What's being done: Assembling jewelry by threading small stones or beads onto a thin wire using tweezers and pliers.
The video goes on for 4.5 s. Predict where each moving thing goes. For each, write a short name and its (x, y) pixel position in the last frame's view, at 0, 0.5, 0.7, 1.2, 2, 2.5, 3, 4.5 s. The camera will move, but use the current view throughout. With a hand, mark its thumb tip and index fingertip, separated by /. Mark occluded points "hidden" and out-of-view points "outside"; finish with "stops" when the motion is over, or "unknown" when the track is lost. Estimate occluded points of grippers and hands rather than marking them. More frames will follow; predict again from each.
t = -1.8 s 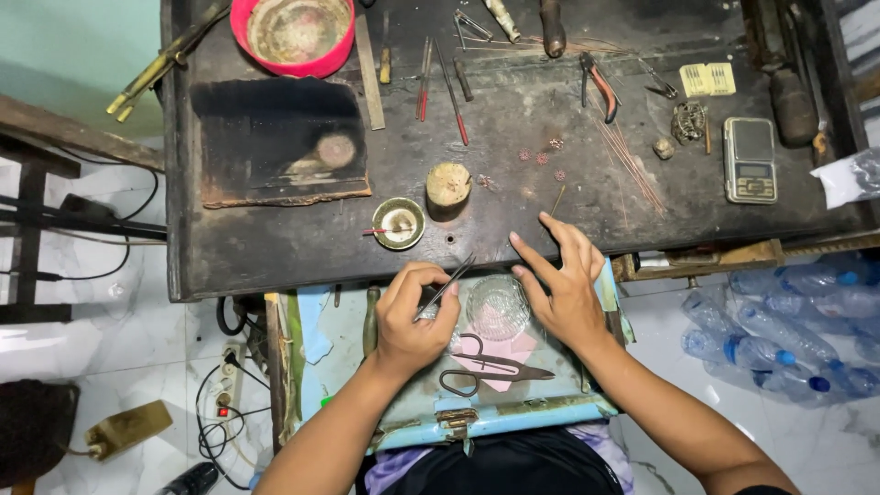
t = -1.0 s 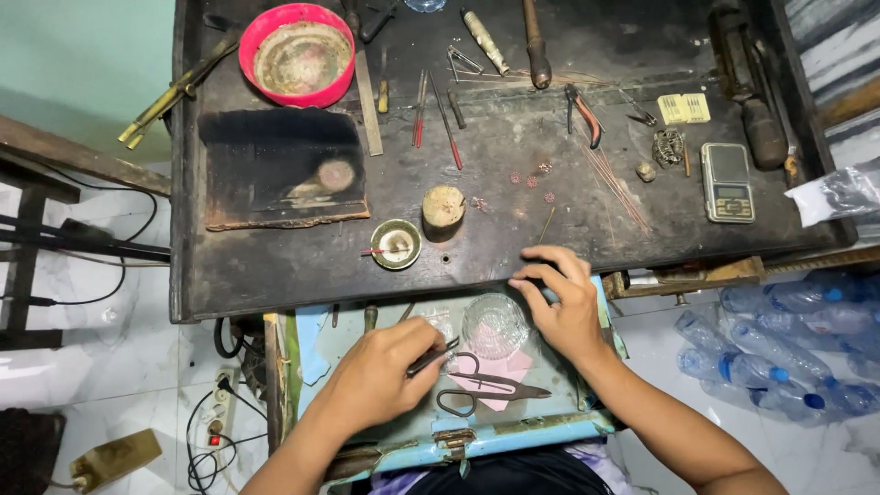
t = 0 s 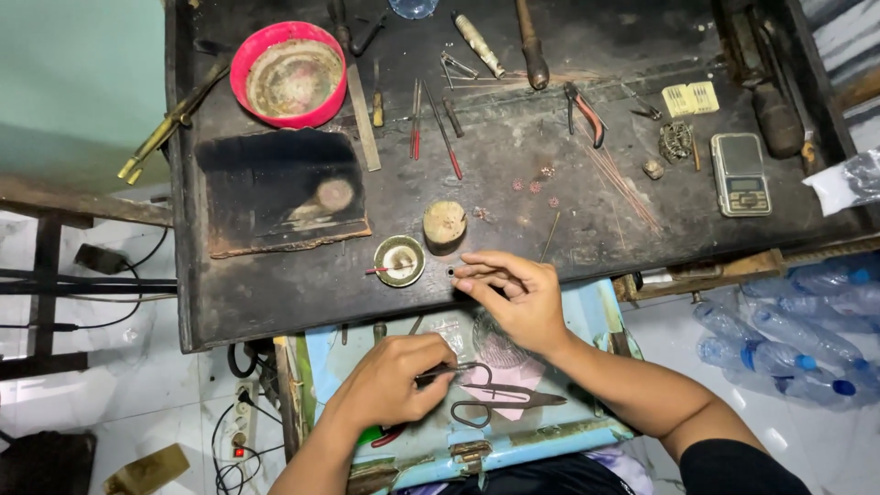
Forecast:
metal tweezers: (440, 370) (433, 360) (434, 365) (434, 362) (430, 350) (423, 334) (416, 333) (412, 333)
left hand: (446, 373)/(446, 371) (435, 361)/(433, 360) (435, 366)/(436, 364) (436, 363)/(435, 363) (434, 352)/(436, 353) (429, 334)/(429, 337) (424, 326)/(423, 329) (421, 326)/(419, 330)
right hand: (461, 284)/(463, 260) (458, 303)/(461, 281) (461, 305)/(460, 278) (472, 310)/(474, 286) (483, 313)/(488, 293) (473, 310)/(478, 289) (470, 305)/(471, 285) (482, 309)/(484, 288)

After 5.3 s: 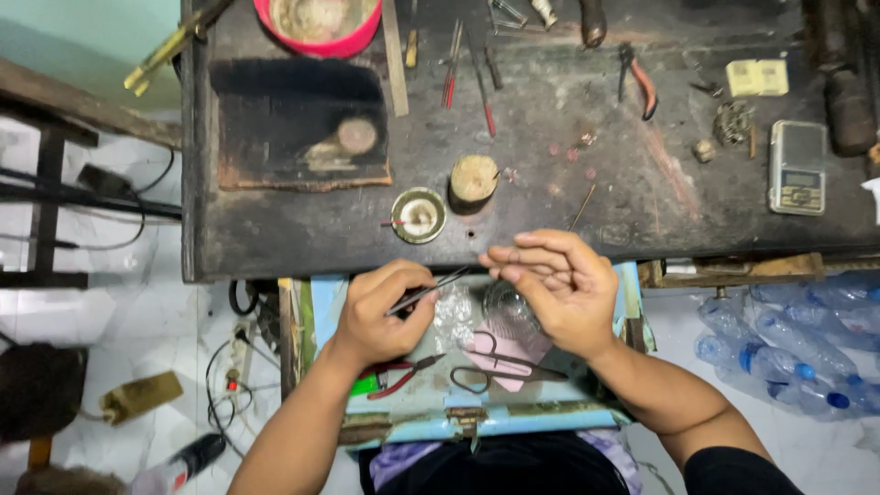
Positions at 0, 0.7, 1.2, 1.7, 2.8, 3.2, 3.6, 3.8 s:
metal tweezers: (428, 290) (426, 312) (443, 283) (442, 261) stops
short thin wire piece: (480, 257) hidden hidden (489, 230) (481, 235) stops
left hand: (436, 284)/(436, 287) (414, 330)/(408, 324) (434, 293)/(429, 288) (440, 272)/(434, 274) stops
right hand: (505, 268)/(516, 239) (546, 213)/(561, 193) (568, 179)/(579, 162) (500, 230)/(508, 212) (491, 250)/(496, 225) (488, 257)/(489, 235) (492, 253)/(496, 228) (495, 250)/(503, 220)

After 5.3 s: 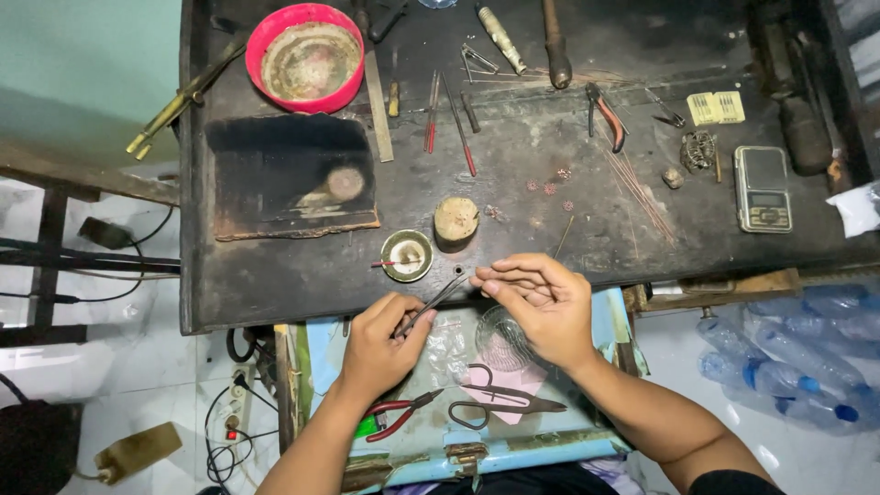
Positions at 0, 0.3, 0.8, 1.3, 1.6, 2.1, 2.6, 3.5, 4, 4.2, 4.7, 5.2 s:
metal tweezers: (435, 300) (434, 299) (432, 302) (432, 300) (432, 301) (441, 335) (441, 339) hidden hidden hidden hidden hidden
small clear zip bag: (450, 348) (450, 348) (450, 348) (450, 348) (450, 348) (450, 348) (450, 348) (447, 345) (459, 357) (465, 381) (455, 310) (453, 320)
left hand: (430, 313)/(425, 313) (429, 313)/(424, 312) (429, 314)/(425, 313) (429, 314)/(425, 313) (429, 314)/(425, 314) (434, 342)/(425, 340) (433, 357)/(426, 340) (428, 348)/(419, 343) (439, 336)/(416, 355) (471, 356)/(462, 378) (444, 296)/(444, 288) (448, 304)/(456, 292)
right hand: (488, 285)/(494, 263) (489, 285)/(495, 259) (489, 286)/(495, 260) (497, 276)/(507, 246) (587, 199)/(596, 180) (603, 234)/(611, 228) (544, 341)/(541, 327) (468, 389)/(455, 375) (470, 388)/(462, 378) (470, 418)/(460, 407) (481, 306)/(492, 269) (477, 304)/(478, 276)

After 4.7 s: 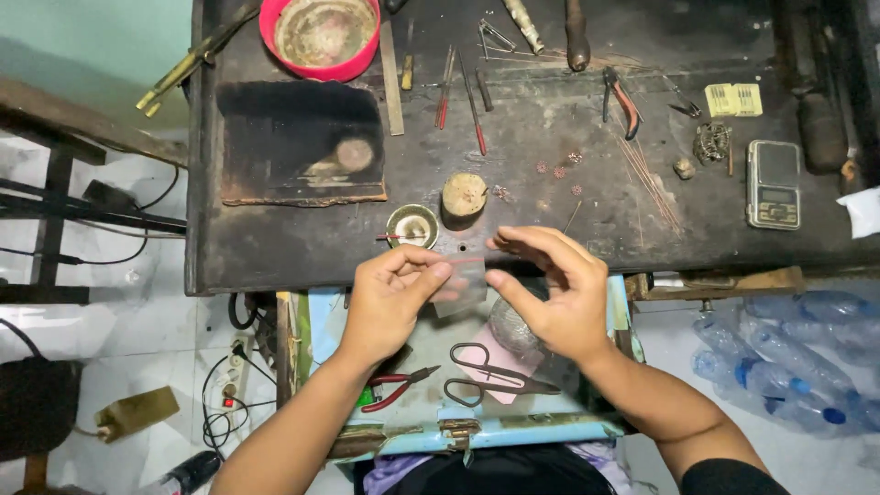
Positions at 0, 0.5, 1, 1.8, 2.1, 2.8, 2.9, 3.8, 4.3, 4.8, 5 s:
small clear zip bag: (459, 285) (455, 294) (453, 298) (457, 303) (466, 292) (476, 296) (472, 300) (494, 321) (540, 211) (533, 80) (542, 84)
left hand: (449, 270)/(450, 261) (452, 278)/(461, 267) (461, 292)/(451, 284) (471, 300)/(450, 303) (462, 292)/(463, 289) (462, 290)/(465, 284) (464, 291)/(463, 287) (477, 311)/(483, 309) (472, 308)/(479, 309) (476, 316)/(478, 312) (470, 310)/(470, 297)
right hand: (487, 279)/(499, 243) (482, 279)/(484, 252) (485, 272)/(482, 264) (472, 288)/(463, 286) (478, 290)/(470, 263) (501, 271)/(505, 246) (488, 280)/(491, 256) (489, 284)/(486, 289) (571, 181)/(559, 180) (554, 38)/(550, 37) (549, 53)/(549, 45)

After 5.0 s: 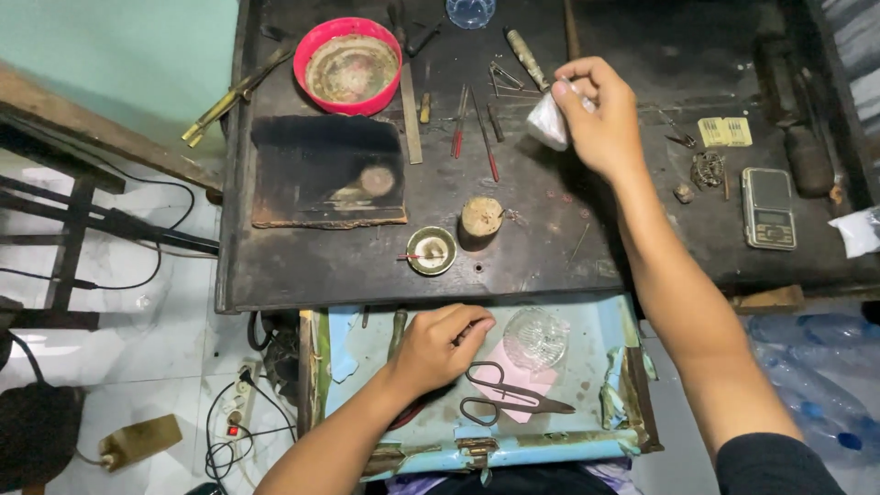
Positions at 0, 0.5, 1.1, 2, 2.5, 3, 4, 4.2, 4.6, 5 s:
small clear zip bag: (551, 118) (518, 333) (488, 319) stops
left hand: (489, 324)/(488, 313) (488, 347)/(491, 353) (493, 322)/(484, 295) (490, 336)/(480, 318) stops
right hand: (557, 92)/(557, 85) (548, 275)/(547, 254) (551, 262)/(554, 237) (508, 221)/(506, 191) (524, 227)/(513, 203) (522, 221)/(518, 216) (518, 216)/(516, 198) (530, 187)/(527, 169) (542, 114)/(536, 99) (545, 113)/(531, 105)

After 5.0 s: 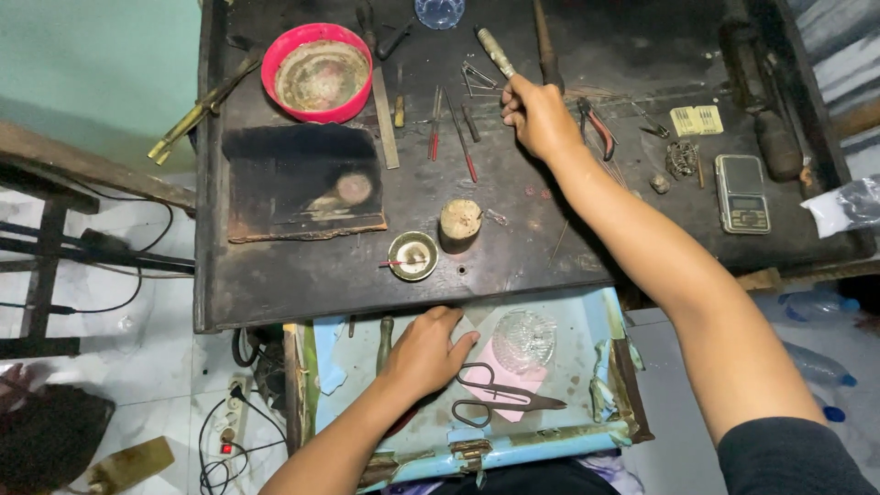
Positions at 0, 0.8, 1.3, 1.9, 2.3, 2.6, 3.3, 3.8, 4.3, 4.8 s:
right hand: (519, 112)/(505, 105) (522, 112)/(511, 99) (513, 232)/(505, 193) (486, 229)/(484, 192) (507, 224)/(489, 189) (508, 226)/(491, 198) (500, 221)/(496, 209) (506, 230)/(500, 209) (506, 220)/(501, 192) (523, 116)/(523, 94)

